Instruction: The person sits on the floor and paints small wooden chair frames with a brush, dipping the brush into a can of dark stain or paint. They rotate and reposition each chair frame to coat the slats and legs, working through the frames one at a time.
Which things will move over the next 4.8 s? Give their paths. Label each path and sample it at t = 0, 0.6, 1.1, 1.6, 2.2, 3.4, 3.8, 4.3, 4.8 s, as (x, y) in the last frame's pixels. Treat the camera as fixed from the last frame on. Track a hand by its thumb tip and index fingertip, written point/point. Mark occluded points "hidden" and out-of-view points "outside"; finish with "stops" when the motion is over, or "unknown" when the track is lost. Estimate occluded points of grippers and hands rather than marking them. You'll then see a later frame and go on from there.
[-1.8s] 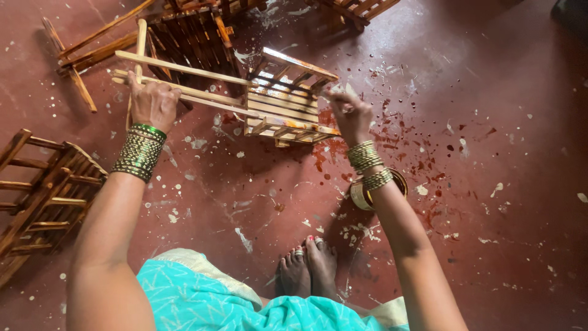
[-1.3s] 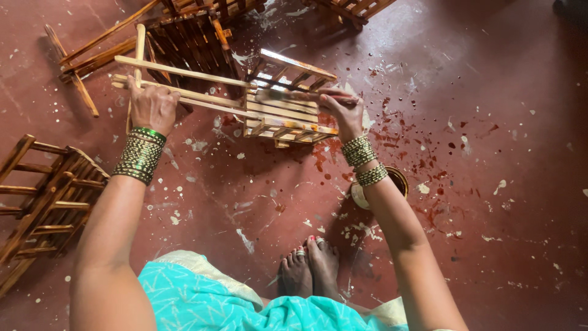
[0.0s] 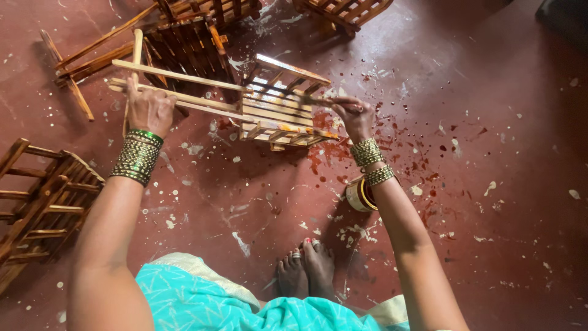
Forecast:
paintbrush with reddish handle: (329, 101) (303, 104) (345, 111) (289, 103) (290, 94) (292, 104) (288, 105) (383, 117) (418, 181)
pale slatted wooden frame with long poles: (248, 102) (250, 102) (249, 101) (247, 104) (246, 101) (250, 104) (251, 104) (250, 101) (233, 102)
left hand: (178, 87)/(169, 100) (179, 93)/(174, 99) (220, 103)/(214, 109) (220, 104)/(212, 112) (222, 104)/(213, 112) (226, 104)/(220, 110) (227, 104)/(221, 109) (223, 103)/(215, 111) (192, 111)/(192, 87)
right hand: (329, 96)/(331, 89) (315, 103)/(313, 92) (343, 105)/(344, 99) (301, 102)/(300, 93) (295, 92)/(297, 83) (294, 100)/(294, 91) (293, 99)/(294, 90) (384, 116)/(383, 106) (420, 185)/(418, 175)

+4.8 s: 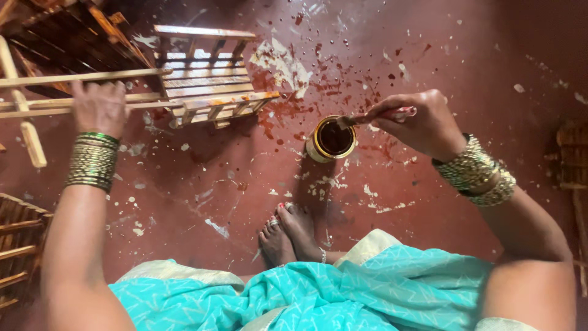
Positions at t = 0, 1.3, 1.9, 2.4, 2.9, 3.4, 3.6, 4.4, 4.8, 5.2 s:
paintbrush with reddish handle: (375, 117) (339, 141) (395, 114) (403, 112) (381, 56) (256, 67) (257, 71) (228, 72) (214, 53) (279, 57)
pale slatted wooden frame with long poles: (171, 85) (171, 86) (169, 86) (175, 86) (193, 82) (198, 80) stops
left hand: (130, 108)/(119, 80) (135, 111)/(87, 63) (134, 110)/(85, 62) (139, 110)/(94, 57) (127, 72)/(116, 50) (138, 80)/(120, 52) (162, 103)/(121, 58) (164, 98)/(121, 54) (163, 100)/(123, 54) (167, 98)/(125, 51)
right hand: (378, 120)/(374, 110) (349, 153)/(341, 143) (407, 117)/(399, 105) (419, 112)/(412, 102) (420, 43)/(411, 40) (284, 54)/(276, 50) (281, 58)/(275, 54) (238, 70)/(230, 60) (229, 45)/(224, 33) (287, 54)/(281, 44)

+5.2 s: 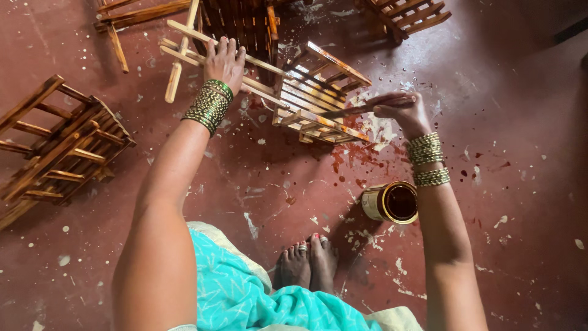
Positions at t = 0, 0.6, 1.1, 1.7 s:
paintbrush with reddish handle: (366, 108) (307, 101) (307, 97) (322, 87)
right hand: (374, 109)/(373, 98) (305, 104)/(297, 99) (314, 102)/(305, 95) (331, 86)/(327, 80)

